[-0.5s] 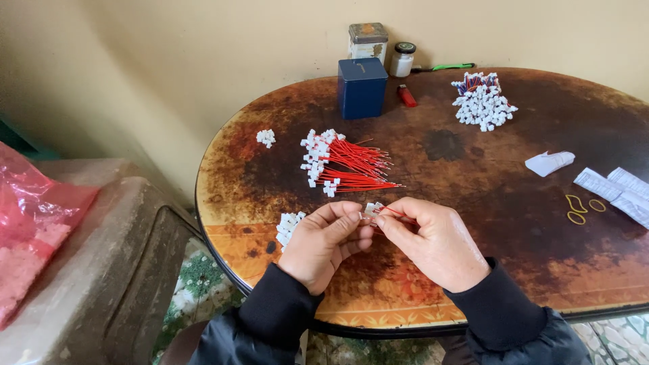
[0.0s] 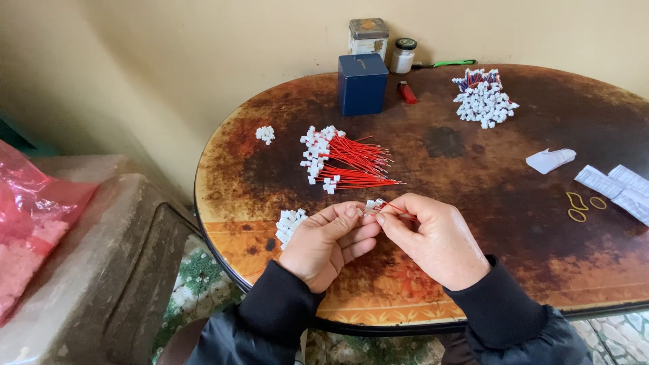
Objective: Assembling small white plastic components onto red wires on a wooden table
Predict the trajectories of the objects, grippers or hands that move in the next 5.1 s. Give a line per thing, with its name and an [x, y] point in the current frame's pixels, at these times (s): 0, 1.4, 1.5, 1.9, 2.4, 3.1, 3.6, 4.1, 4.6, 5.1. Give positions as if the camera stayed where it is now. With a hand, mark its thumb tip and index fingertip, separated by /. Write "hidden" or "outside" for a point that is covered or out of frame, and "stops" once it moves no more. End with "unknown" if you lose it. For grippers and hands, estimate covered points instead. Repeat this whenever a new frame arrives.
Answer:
single red wire: [392, 208] [399, 201] [399, 203] [394, 194] [386, 220] [387, 217] [390, 219] [384, 220] [392, 212] hidden
small white plastic connector: hidden hidden hidden [306, 221] [368, 221] [361, 217] [363, 218] [368, 220] hidden hidden
left hand: [354, 208]/[364, 208] [314, 230]/[313, 214] [316, 237]/[311, 225] [326, 220]/[326, 215] [365, 219]/[369, 217] [360, 219]/[364, 212] [362, 218]/[366, 212] [365, 220]/[368, 215] [296, 197]/[300, 180] [299, 215]/[300, 198]
right hand: [382, 217]/[380, 222] [390, 205]/[386, 204] [390, 205]/[384, 203] [394, 206]/[395, 204] [377, 223]/[377, 226] [383, 220]/[381, 222] [382, 222]/[380, 223] [372, 222]/[374, 222] [388, 208]/[387, 205] [373, 231]/[394, 198]

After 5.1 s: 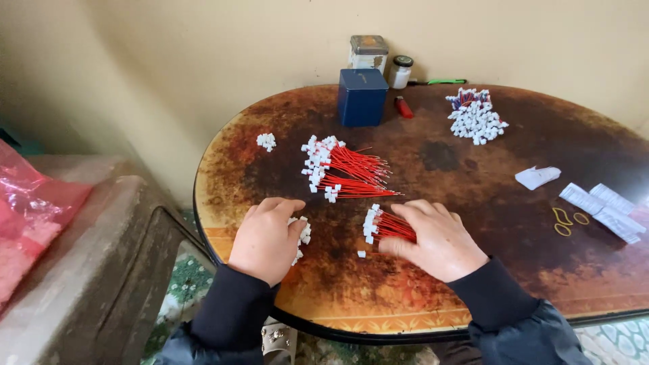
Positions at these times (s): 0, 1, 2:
small bundle of red wires with white connectors: [388, 225] [337, 154] [329, 152]
left hand: [302, 222]/[302, 205] [282, 213]/[281, 184] [309, 230]/[311, 214]
right hand: [375, 240]/[393, 209] [340, 175]/[356, 172] [339, 176]/[343, 156]

